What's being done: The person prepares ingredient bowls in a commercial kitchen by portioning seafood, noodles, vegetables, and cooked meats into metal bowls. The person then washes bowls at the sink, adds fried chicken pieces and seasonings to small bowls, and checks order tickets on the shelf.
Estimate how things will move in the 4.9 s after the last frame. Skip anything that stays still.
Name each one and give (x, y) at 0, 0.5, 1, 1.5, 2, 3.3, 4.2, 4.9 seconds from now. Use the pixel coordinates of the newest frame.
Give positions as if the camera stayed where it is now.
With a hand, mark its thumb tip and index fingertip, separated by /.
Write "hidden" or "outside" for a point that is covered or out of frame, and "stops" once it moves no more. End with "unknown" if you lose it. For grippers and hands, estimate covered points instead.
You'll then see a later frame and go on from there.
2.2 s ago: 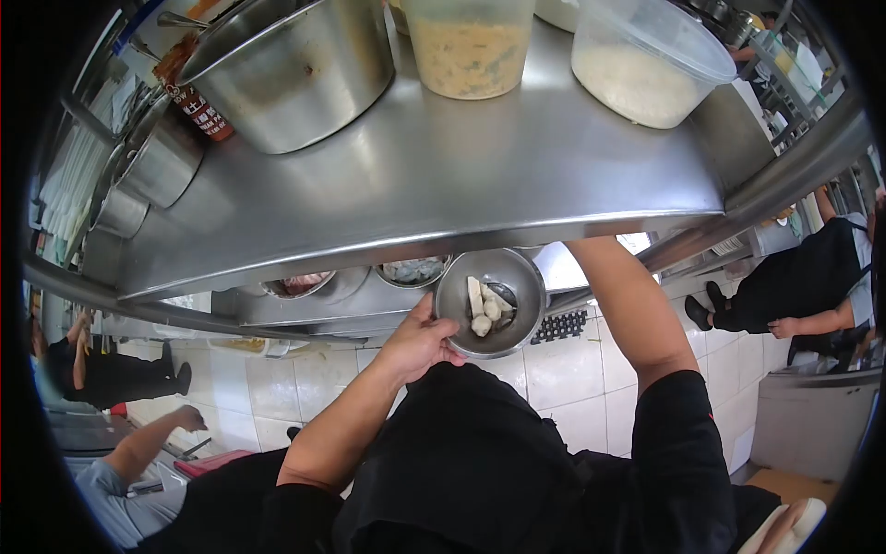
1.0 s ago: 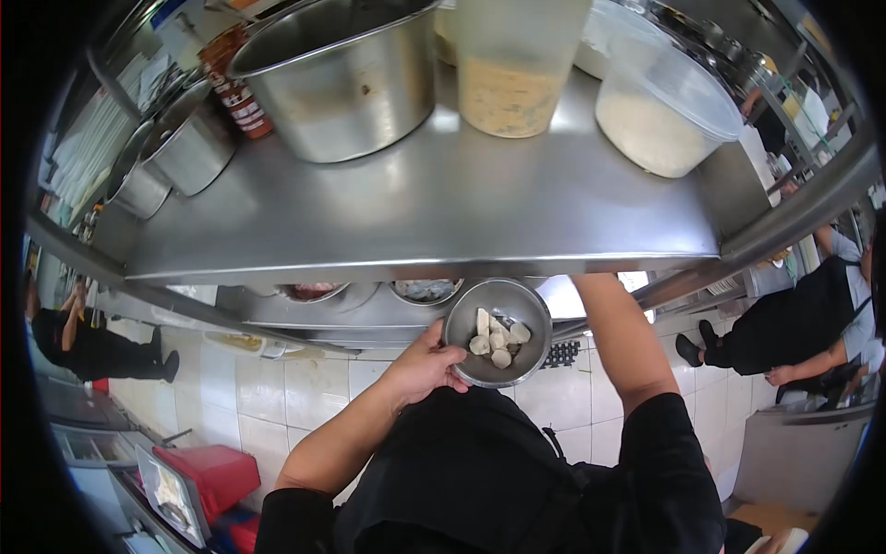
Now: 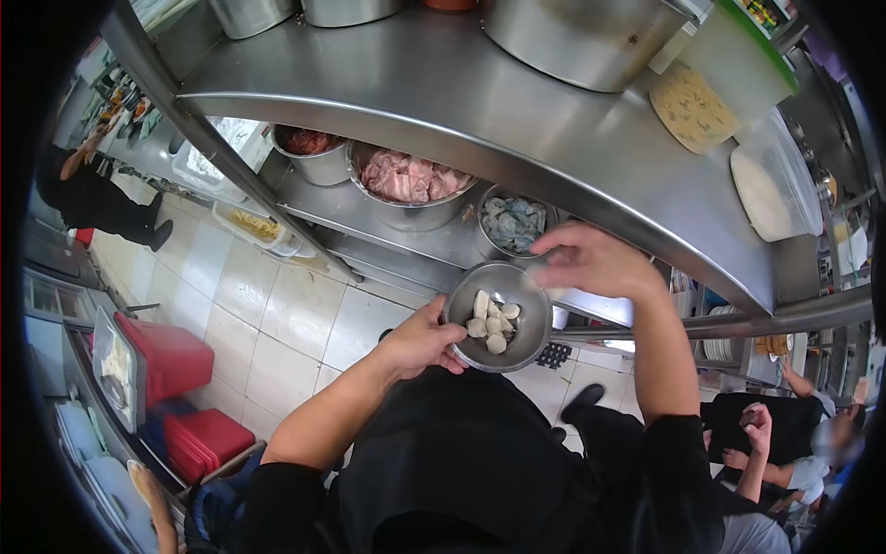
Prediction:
small steel bowl of seafood: (497, 317) (458, 309) (459, 311) (432, 305) (454, 315) (340, 317) (156, 177) (149, 118)
handful of clams: (500, 328) (461, 323) (466, 319) (435, 311) hidden hidden hidden hidden
handful of raw shrimp: hidden (516, 206) (450, 324) (418, 316) (429, 315) (321, 324) hidden hidden
orange seafood pieces: hidden hidden hidden hidden (447, 332) (336, 329) hidden hidden
handful of pink meat strips: hidden hidden hidden hidden hidden (567, 194) (154, 177) (149, 118)
left hand: (463, 333)/(468, 305) (426, 330)/(428, 299) (424, 332)/(425, 303) (397, 331)/(398, 303) (411, 339)/(416, 311) (310, 343)/(312, 324) (125, 196)/(128, 189) (166, 244)/(169, 248)
right hand: (545, 261)/(540, 239) (517, 206)/(515, 199) (520, 163)/(528, 163) (523, 135)/(534, 139) (561, 118)/(558, 120) (574, 161)/(572, 150) (109, 228)/(108, 212) (172, 245)/(175, 239)

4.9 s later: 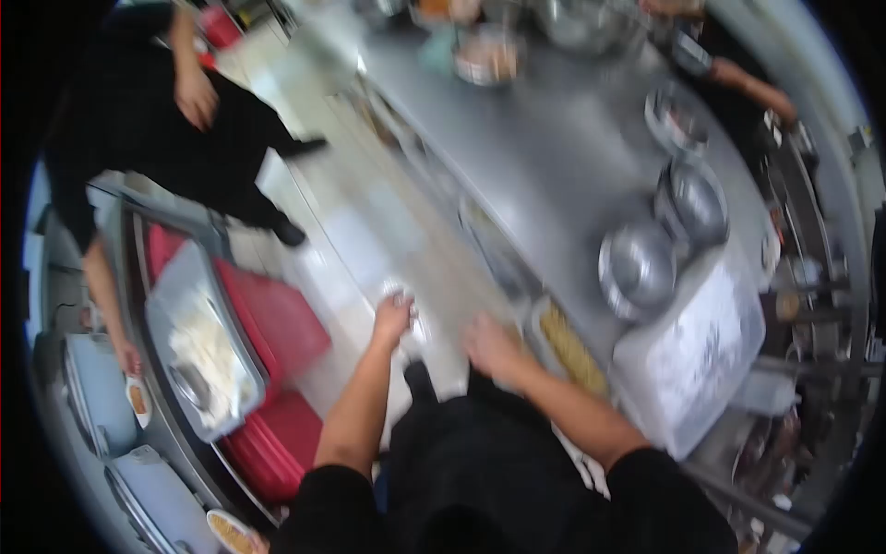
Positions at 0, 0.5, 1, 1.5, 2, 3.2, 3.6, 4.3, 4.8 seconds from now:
translucent plastic drawer: hidden (515, 337) (509, 356) (502, 366) stops
sheet of dried rice vermicelli: hidden hidden hidden (525, 360) (519, 359) (499, 373) (503, 389) (489, 401) (488, 404)
left hand: (415, 296)/(406, 290) (509, 370)/(497, 366) (497, 366)/(494, 367) (506, 359)/(497, 353) (514, 354)/(504, 347) (490, 390)/(486, 384) (483, 384)/(495, 393) (475, 404)/(482, 394) (478, 402)/(483, 394)
right hand: (465, 348)/(466, 334) (523, 409)/(535, 400) (531, 367)/(542, 362) (525, 364)/(539, 376) (517, 352)/(526, 362) (491, 361)/(509, 351) (516, 375)/(527, 382) (533, 377)/(546, 378) (526, 378)/(533, 377)

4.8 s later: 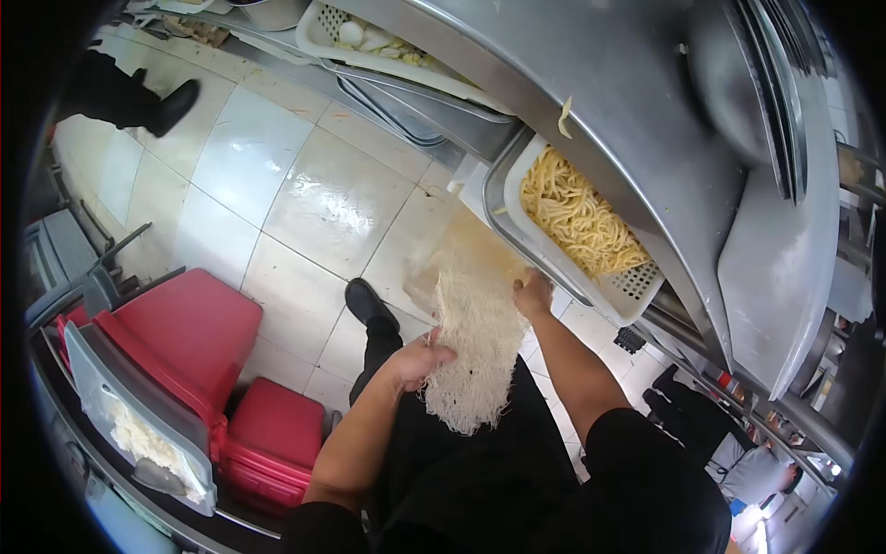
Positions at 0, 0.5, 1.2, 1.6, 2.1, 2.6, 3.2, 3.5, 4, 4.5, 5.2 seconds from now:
translucent plastic drawer: (468, 267) (461, 268) (474, 230) (480, 216) (480, 216) (480, 216) (480, 216) (480, 216) (480, 216) (480, 216) hidden
sheet of dried rice vermicelli: (473, 349) (449, 372) (162, 312) hidden hidden hidden hidden hidden hidden hidden hidden
steel mixing bowl: hidden hidden hidden hidden hidden (724, 16) hidden hidden hidden (390, 294) (538, 303)
left hand: (458, 355)/(460, 330) (434, 387)/(433, 355) (161, 388)/(149, 304) unknown
right hand: (510, 276)/(518, 269) (479, 263)/(497, 255) (508, 246)/(508, 247) (344, 458)/(351, 397) unknown

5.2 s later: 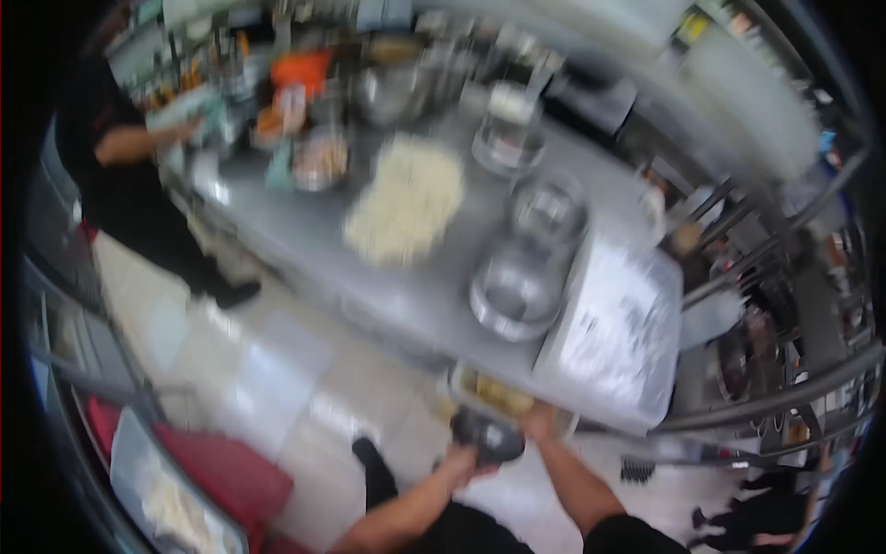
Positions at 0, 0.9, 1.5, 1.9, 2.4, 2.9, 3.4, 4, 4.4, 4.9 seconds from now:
steel mixing bowl: (487, 435) (465, 430) (459, 399) (470, 424) (438, 404) (434, 446) (262, 273) (288, 64) (315, 64) (320, 64)
portion of thick yellow noodles: hidden (467, 424) (464, 402) (469, 432) (439, 406) (439, 454) (227, 256) (278, 54) (297, 50) (297, 49)
left hand: (483, 444)/(489, 435) (448, 435)/(444, 420) (445, 422)/(449, 411) (444, 437)/(443, 424) (419, 433)/(425, 428) (401, 458)/(402, 442) (217, 291)/(231, 279) (252, 67)/(255, 66) (279, 50)/(280, 56) (283, 39)/(280, 51)
right hand: (513, 413)/(529, 394) (488, 389)/(486, 403) (473, 435)/(474, 412) (489, 383)/(483, 386) (463, 451)/(461, 442) (407, 427)/(411, 391) (235, 250)/(224, 239) (233, 147)/(234, 131) (264, 96)/(265, 83) (262, 72)/(264, 64)

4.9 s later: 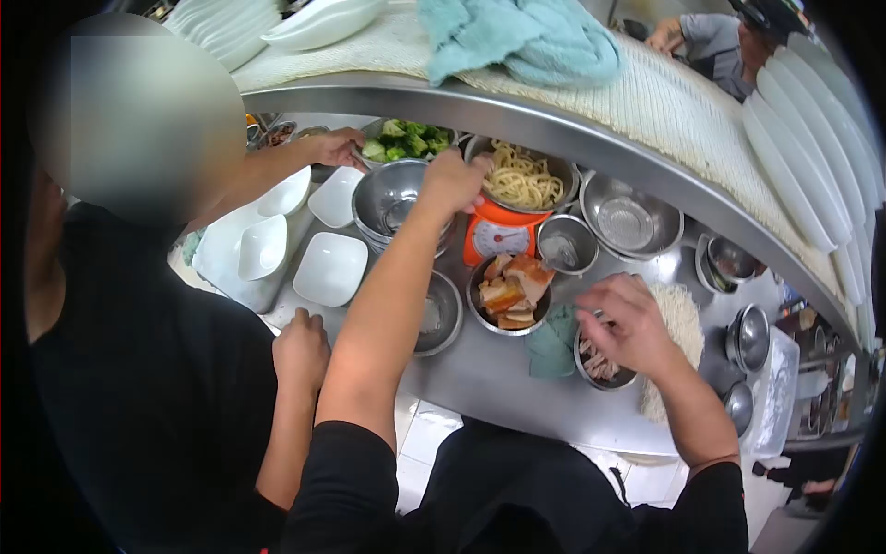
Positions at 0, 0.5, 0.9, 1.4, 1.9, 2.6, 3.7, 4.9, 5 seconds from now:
steel mixing bowl: (522, 176) (511, 174) (450, 363) (576, 499) (672, 477) (673, 472) (664, 473) (679, 495) (665, 488)
portion of thick yellow noodles: (522, 179) (514, 175) (459, 357) (579, 500) (675, 478) (677, 471) (668, 471) (684, 496) (673, 488)
left hand: (488, 158)/(468, 167) (465, 176)/(461, 169) (443, 399)/(421, 355) (567, 515)/(556, 501) (664, 485)/(659, 471) (668, 481)/(663, 466) (655, 481)/(651, 465) (668, 506)/(666, 491) (655, 509)/(652, 490)
right hand: (585, 316)/(587, 304) (649, 363)/(649, 357) (664, 478)/(669, 476) (689, 424)/(691, 419) (710, 468)/(709, 464) (700, 439)/(702, 432) (692, 473)/(693, 462) (725, 500)/(724, 491) (739, 466)/(740, 455)

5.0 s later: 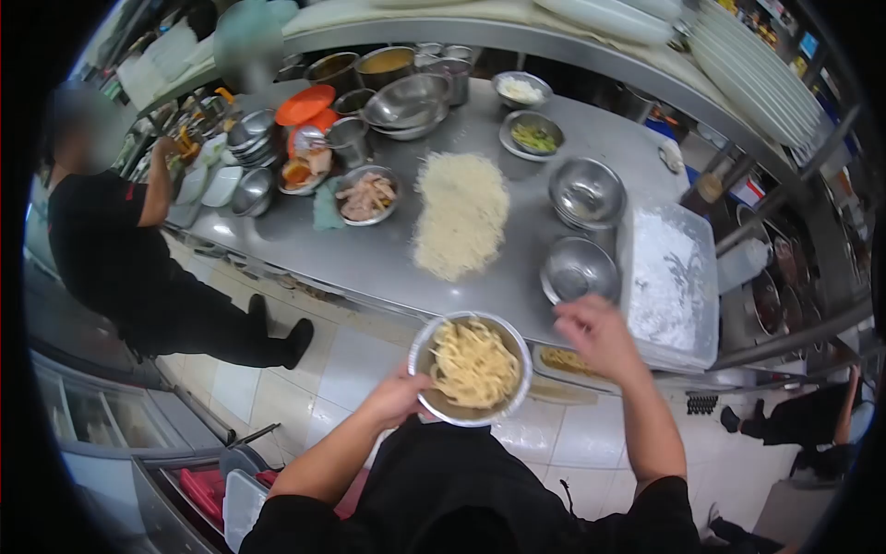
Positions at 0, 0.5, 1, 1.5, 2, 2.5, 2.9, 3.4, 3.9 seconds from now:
steel mixing bowl: (469, 367) (338, 233) stops
portion of thick yellow noodles: (473, 364) (331, 234) stops
steel mixing bowl: (587, 193) (589, 193) (397, 246) (387, 382) (423, 357) (409, 351) (400, 354) (397, 350) (373, 342)
handful of chopped cabbage: hidden hidden hidden hidden (466, 291) (470, 296) (393, 358) (394, 350) (370, 345)
handful of chopped cabbage: hidden hidden hidden hidden hidden hidden hidden (444, 294) (369, 334)
left hand: (433, 379)/(439, 359) (316, 258)/(323, 256) (295, 351)/(308, 330) (381, 403)/(365, 383) (417, 376)/(401, 361) (405, 372)/(390, 358) (396, 375)/(381, 359) (389, 370)/(384, 357) (364, 363)/(355, 345)
right hand: (561, 326)/(561, 310) (577, 223)/(585, 220) (394, 316)/(373, 298) (441, 306)/(455, 281) (459, 305)/(465, 280) (460, 297)/(469, 282) (398, 349)/(399, 330) (442, 298)/(445, 289) (381, 332)/(375, 319)

